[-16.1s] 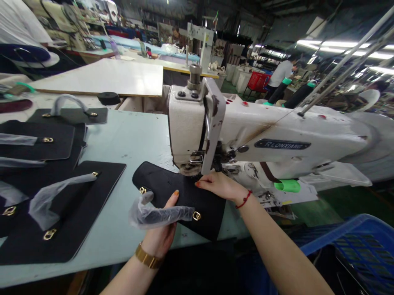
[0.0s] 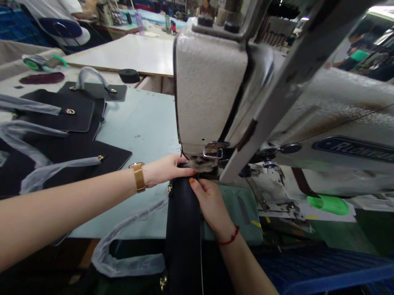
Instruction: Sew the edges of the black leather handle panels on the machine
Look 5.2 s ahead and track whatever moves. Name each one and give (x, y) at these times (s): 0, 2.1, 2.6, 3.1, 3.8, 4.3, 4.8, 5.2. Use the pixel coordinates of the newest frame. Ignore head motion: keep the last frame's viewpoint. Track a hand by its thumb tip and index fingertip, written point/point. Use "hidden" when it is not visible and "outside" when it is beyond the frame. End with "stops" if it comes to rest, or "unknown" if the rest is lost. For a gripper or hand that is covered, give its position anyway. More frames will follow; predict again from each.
black leather panel with plastic-wrapped handle: (183, 234) (172, 227) (176, 220) (140, 230) (146, 233) (156, 225) (158, 221) (160, 215)
pink thread snips: (211, 217) (211, 217) (211, 217) (211, 217) (211, 217) (191, 229) (164, 245) (136, 262)
left hand: (199, 172)/(201, 166) (179, 177)/(184, 173) (178, 171)/(182, 169) (128, 203)/(137, 188) (89, 226)/(117, 231) (123, 250)/(137, 246) (120, 238)/(130, 243) (122, 241)/(133, 241)

